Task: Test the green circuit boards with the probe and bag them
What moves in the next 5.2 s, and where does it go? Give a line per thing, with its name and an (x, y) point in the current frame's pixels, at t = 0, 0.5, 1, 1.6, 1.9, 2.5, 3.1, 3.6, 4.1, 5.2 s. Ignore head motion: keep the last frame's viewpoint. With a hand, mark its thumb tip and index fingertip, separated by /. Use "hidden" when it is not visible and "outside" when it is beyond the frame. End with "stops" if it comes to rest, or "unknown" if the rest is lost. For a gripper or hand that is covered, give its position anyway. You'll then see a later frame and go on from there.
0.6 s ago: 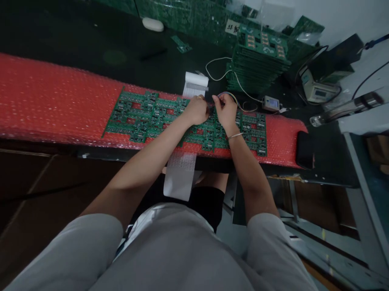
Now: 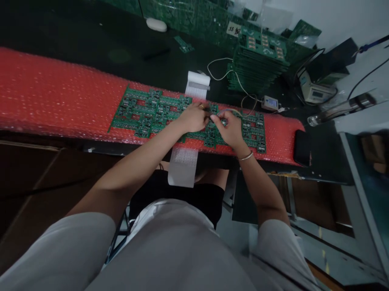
test probe with thin wire lead: (215, 116) (209, 126) (208, 127) (209, 126) (210, 127) (214, 123) (205, 120) (199, 119) stops
left hand: (208, 119)/(211, 117) (183, 155)/(186, 152) (188, 165)/(190, 164) (187, 168)/(189, 169) (197, 148)/(199, 150) (206, 139)/(207, 140) (206, 150)/(210, 145) (189, 165)/(191, 161) (190, 165)/(193, 166) (192, 112)/(195, 113)
right hand: (214, 114)/(218, 120) (207, 126)/(213, 131) (206, 127)/(212, 131) (206, 127)/(211, 131) (208, 126)/(212, 130) (212, 123)/(215, 128) (203, 122)/(202, 122) (196, 123)/(194, 122) (196, 122)/(196, 121) (198, 120)/(198, 121)

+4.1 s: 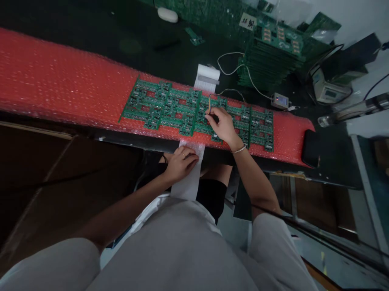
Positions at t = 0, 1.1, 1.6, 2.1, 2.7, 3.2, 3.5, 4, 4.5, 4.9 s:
test probe with thin wire lead: (208, 112) (210, 111) (217, 107) (223, 105) (196, 84) (191, 85) stops
left hand: (197, 158)/(199, 160) (200, 106)/(203, 108) (204, 107)/(203, 108) (206, 119)/(208, 112) (199, 130)/(195, 110) (192, 133)/(191, 118) (187, 151)/(191, 149) (197, 162)/(199, 159) (197, 160)/(199, 162) (185, 97)/(187, 101)
right hand: (205, 115)/(204, 115) (207, 114)/(207, 115) (216, 108)/(215, 109) (221, 103)/(221, 106) (191, 83)/(198, 90) (185, 85)/(192, 90) (184, 87)/(192, 91) (187, 87)/(191, 89) stops

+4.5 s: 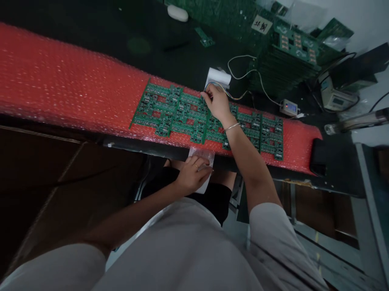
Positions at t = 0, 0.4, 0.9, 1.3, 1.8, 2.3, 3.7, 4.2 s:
test probe with thin wire lead: (204, 91) (205, 89) (206, 88) (209, 87) (198, 118) (197, 119) (197, 120) (202, 116)
left hand: (209, 168)/(211, 169) (198, 102)/(199, 106) (200, 103)/(202, 101) (196, 112)/(204, 110) (177, 124)/(188, 113) (193, 173)/(201, 159) (187, 164)/(188, 166) (190, 136)/(192, 139)
right hand: (199, 92)/(203, 94) (201, 90)/(203, 92) (203, 89)/(205, 92) (207, 88)/(208, 93) (194, 120)/(199, 123) (193, 121)/(198, 124) (193, 121)/(198, 124) (199, 116)/(204, 121)

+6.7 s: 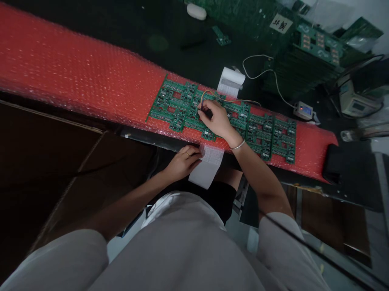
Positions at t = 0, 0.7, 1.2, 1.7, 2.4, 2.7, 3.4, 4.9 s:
test probe with thin wire lead: (200, 106) (201, 105) (199, 107) (213, 99) (215, 93) (195, 75) (185, 77) (186, 79)
left hand: (201, 161)/(203, 158) (186, 128)/(187, 129) (192, 99)/(196, 102) (196, 102)/(196, 104) (199, 113)/(200, 107) (199, 117)/(199, 105) (186, 125)/(183, 106) (199, 163)/(201, 164)
right hand: (197, 111)/(197, 111) (197, 110)/(197, 111) (198, 110)/(197, 112) (212, 100)/(211, 102) (212, 92)/(210, 93) (190, 71)/(197, 82) (181, 76)/(184, 82) (182, 76)/(186, 82)

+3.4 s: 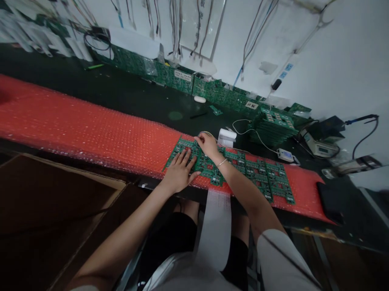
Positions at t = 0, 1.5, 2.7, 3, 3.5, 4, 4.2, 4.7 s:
test probe with thin wire lead: (198, 137) (198, 138) (202, 134) (195, 156) (190, 158) stops
left hand: (199, 172)/(196, 158) (212, 209)/(214, 211) (191, 154)/(197, 153) (179, 153)/(185, 144) (174, 182)/(182, 177) (186, 191)/(193, 188) (195, 196)/(200, 194) (217, 209)/(218, 207)
right hand: (195, 137)/(197, 141) (196, 137)/(198, 140) (199, 132)/(202, 138) (191, 156)/(197, 160) (187, 159)/(192, 162) stops

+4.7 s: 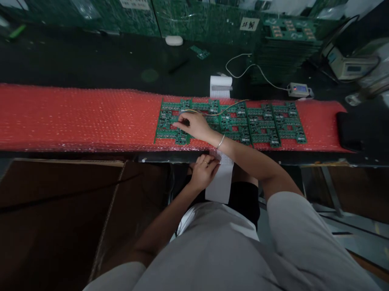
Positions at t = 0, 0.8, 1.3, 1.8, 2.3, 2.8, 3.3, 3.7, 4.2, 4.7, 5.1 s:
test probe with thin wire lead: (177, 122) (177, 122) (178, 118) (179, 118) (170, 115) (163, 117) (165, 116) (165, 116) (165, 115) (169, 106) (180, 106)
left hand: (219, 165)/(219, 163) (218, 165)/(220, 165) (177, 138)/(179, 140) (177, 138)/(180, 136) (180, 147)/(183, 142) (181, 149)/(182, 139) (223, 165)/(222, 163) (221, 164)/(222, 164) (221, 165)/(222, 164) (196, 149)/(199, 150) (161, 114)/(161, 115)
right hand: (173, 123)/(179, 125) (172, 123)/(180, 125) (174, 119)/(181, 123) (174, 120)/(181, 123) (166, 117)/(170, 120) (163, 121)/(162, 124) (164, 120)/(165, 121) (164, 120)/(165, 122) (164, 120)/(165, 121) (168, 109)/(168, 111) (177, 108)/(178, 110)

